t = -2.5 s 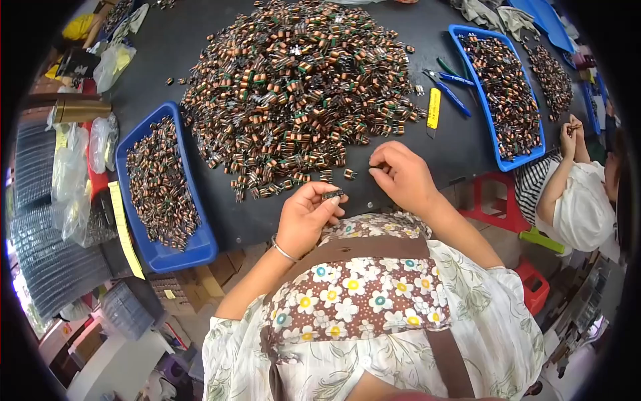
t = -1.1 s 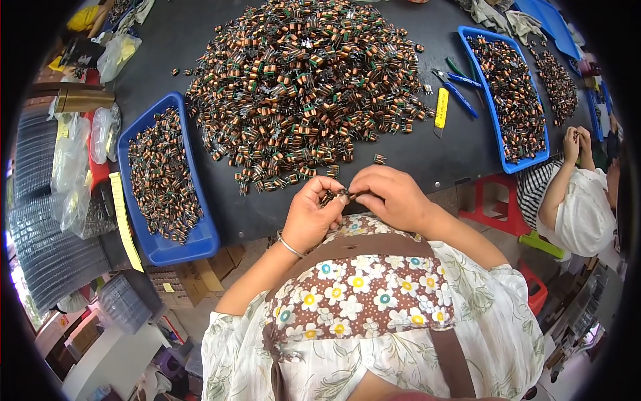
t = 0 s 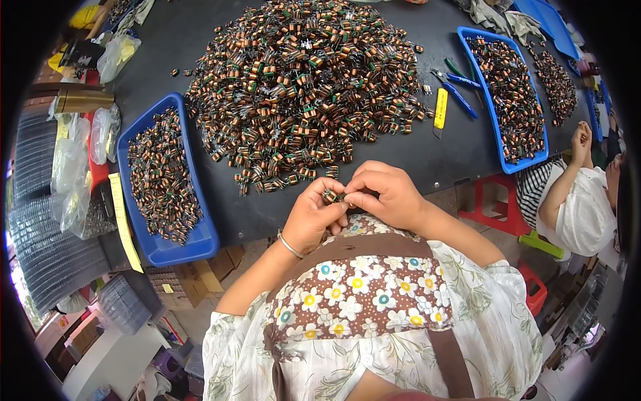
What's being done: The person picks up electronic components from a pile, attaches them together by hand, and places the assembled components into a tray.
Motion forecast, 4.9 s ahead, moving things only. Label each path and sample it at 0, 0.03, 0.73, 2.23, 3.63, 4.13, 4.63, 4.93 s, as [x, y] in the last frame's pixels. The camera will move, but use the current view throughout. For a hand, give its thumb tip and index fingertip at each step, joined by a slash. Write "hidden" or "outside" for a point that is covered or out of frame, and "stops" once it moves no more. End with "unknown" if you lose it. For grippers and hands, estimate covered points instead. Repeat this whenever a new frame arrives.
bunch of copper coil components: [333, 196] [331, 197] [316, 197] [324, 215] [324, 198] [326, 198] [318, 198] [316, 199]
copper coil component: hidden hidden hidden hidden [341, 163] [341, 163] [345, 177] [345, 183]
left hand: [346, 204]/[343, 194] [344, 203]/[342, 194] [330, 201]/[324, 192] [339, 194]/[346, 180] [338, 198]/[334, 195] [337, 199]/[333, 192] [330, 196]/[325, 193] [328, 198]/[321, 194]
right hand: [353, 197]/[354, 192] [351, 196]/[352, 191] [340, 161]/[341, 145] [358, 164]/[355, 154] [354, 187]/[353, 174] [350, 185]/[348, 175] [352, 183]/[356, 171] [353, 191]/[352, 177]

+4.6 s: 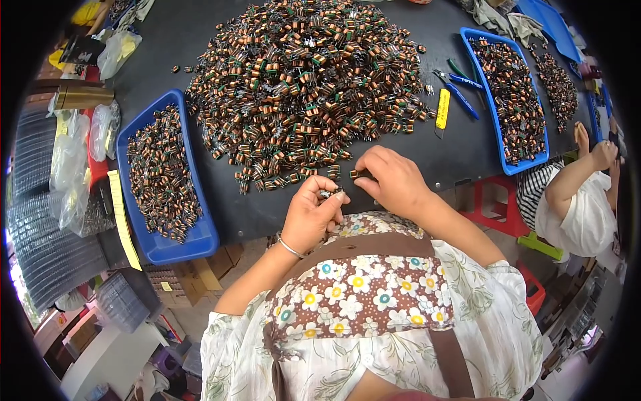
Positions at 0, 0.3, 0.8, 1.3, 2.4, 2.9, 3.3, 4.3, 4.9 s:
bunch of copper coil components: [329, 194] [325, 196] [314, 210] [316, 209] [340, 199] [339, 193] [342, 195] [348, 191] [343, 193]
copper coil component: [356, 174] [354, 181] [328, 209] hidden hidden hidden hidden hidden hidden
left hand: [340, 193]/[335, 190] [338, 195]/[331, 191] [325, 212]/[322, 203] [325, 210]/[323, 201] [353, 199]/[351, 197] [351, 193]/[346, 189] [352, 196]/[347, 191] [359, 194]/[355, 186] [353, 195]/[350, 187]
right hand: [362, 181]/[366, 169] [362, 189]/[362, 175] [337, 210]/[323, 203] [360, 180]/[353, 175] [380, 152]/[379, 137] [371, 184]/[365, 176] [380, 163]/[375, 157] [441, 114]/[441, 103] [379, 175]/[372, 165]

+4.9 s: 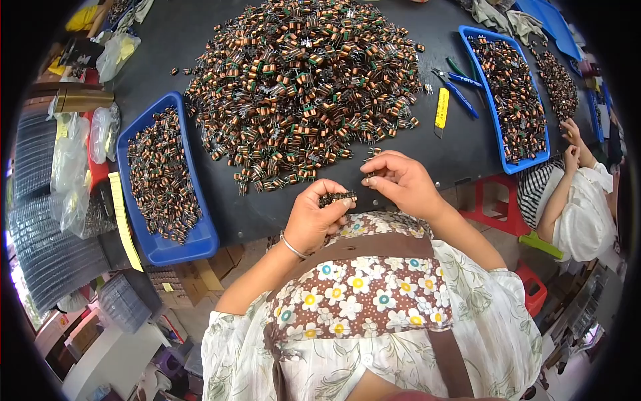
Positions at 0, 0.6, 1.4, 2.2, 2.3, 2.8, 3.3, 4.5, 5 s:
bunch of copper coil components: [335, 198] [332, 219] [332, 223] [334, 199] [334, 199] [329, 195] hidden hidden hidden
copper coil component: [374, 151] [374, 151] [362, 187] [352, 194] [352, 196] hidden hidden hidden hidden
left hand: [346, 200]/[343, 193] [338, 193]/[346, 203] [348, 200]/[352, 194] [344, 200]/[342, 196] [344, 201]/[341, 196] [325, 185]/[327, 180] [128, 192]/[122, 175] [352, 172]/[349, 166] [361, 183]/[360, 175]
right hand: [373, 180]/[365, 170] [360, 211]/[353, 200] [371, 188]/[371, 179] [356, 199]/[359, 191] [357, 200]/[360, 192] [401, 153]/[400, 147] [401, 166]/[401, 153] [385, 146]/[386, 136] [382, 148]/[385, 142]

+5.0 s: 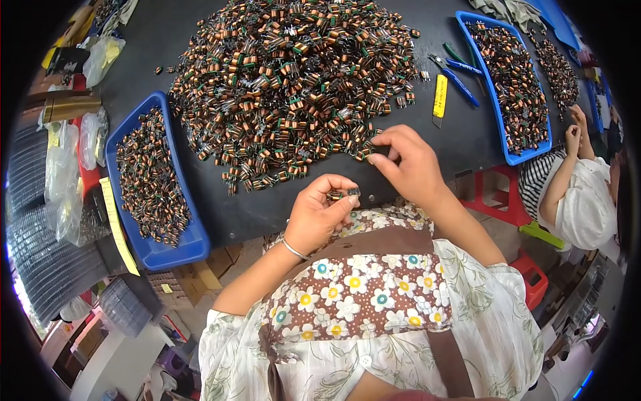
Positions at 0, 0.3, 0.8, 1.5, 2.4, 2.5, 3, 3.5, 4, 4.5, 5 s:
bunch of copper coil components: [344, 193] [342, 194] [340, 187] [335, 183] [335, 191] [334, 195] [334, 195] [326, 196] [332, 194] stops
copper coil component: [380, 131] [380, 131] [380, 131] [380, 131] [380, 131] [380, 131] [380, 131] [380, 131] [380, 131] [374, 144] [351, 194]
left hand: [353, 198]/[353, 187] [351, 198]/[352, 189] [353, 189]/[350, 180] [344, 186]/[341, 177] [350, 197]/[343, 187] [348, 199]/[342, 189] [350, 197]/[345, 186] [342, 197]/[337, 189] [350, 199]/[347, 184] [348, 197]/[348, 188] [355, 201]/[350, 193]
right hand: [379, 154]/[383, 146] [377, 162]/[378, 154] [366, 185]/[367, 179] [360, 182]/[360, 173] [362, 164]/[362, 158] [362, 158]/[366, 151] [364, 192]/[364, 186] [359, 180]/[357, 172] [351, 193]/[355, 182] [382, 149]/[380, 141] [357, 195]/[358, 186]

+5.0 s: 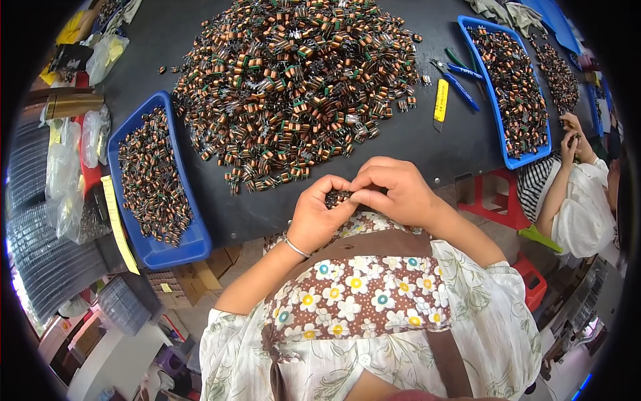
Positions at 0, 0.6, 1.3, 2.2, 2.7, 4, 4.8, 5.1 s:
bunch of copper coil components: [338, 197] [338, 194] [335, 198] [323, 197] [329, 193] [343, 204] [348, 215] [438, 193]
left hand: [356, 201]/[352, 193] [351, 196]/[345, 186] [350, 204]/[344, 198] [337, 198]/[331, 193] [340, 194]/[334, 188] [356, 205]/[356, 197] [360, 200]/[362, 201] [445, 161]/[450, 163]
right hand: [359, 195]/[359, 187] [369, 179]/[371, 166] [364, 156]/[359, 148] [344, 177]/[346, 170] [354, 192]/[353, 182] [421, 123]/[418, 114] [418, 138]/[420, 128] [479, 149]/[480, 136]

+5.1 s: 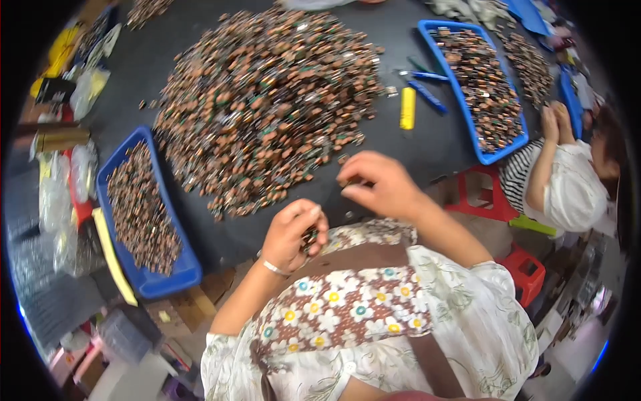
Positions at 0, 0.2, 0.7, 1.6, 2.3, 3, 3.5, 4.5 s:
bunch of copper coil components: [309, 237] [392, 224] [305, 245] [243, 253] [239, 250] [235, 247] [235, 250] [233, 253]
left hand: [312, 209]/[321, 209] [394, 198]/[397, 196] [315, 231]/[320, 223] [250, 252]/[250, 246] [250, 250]/[249, 243] [244, 248]/[242, 240] [247, 251]/[244, 244] [244, 256]/[240, 248]
right hand: [349, 190]/[347, 178] [412, 209]/[408, 196] [348, 154]/[352, 144] [258, 245]/[255, 239] [253, 246]/[249, 240] [253, 246]/[247, 239] [260, 206]/[259, 198] [254, 232]/[249, 226]

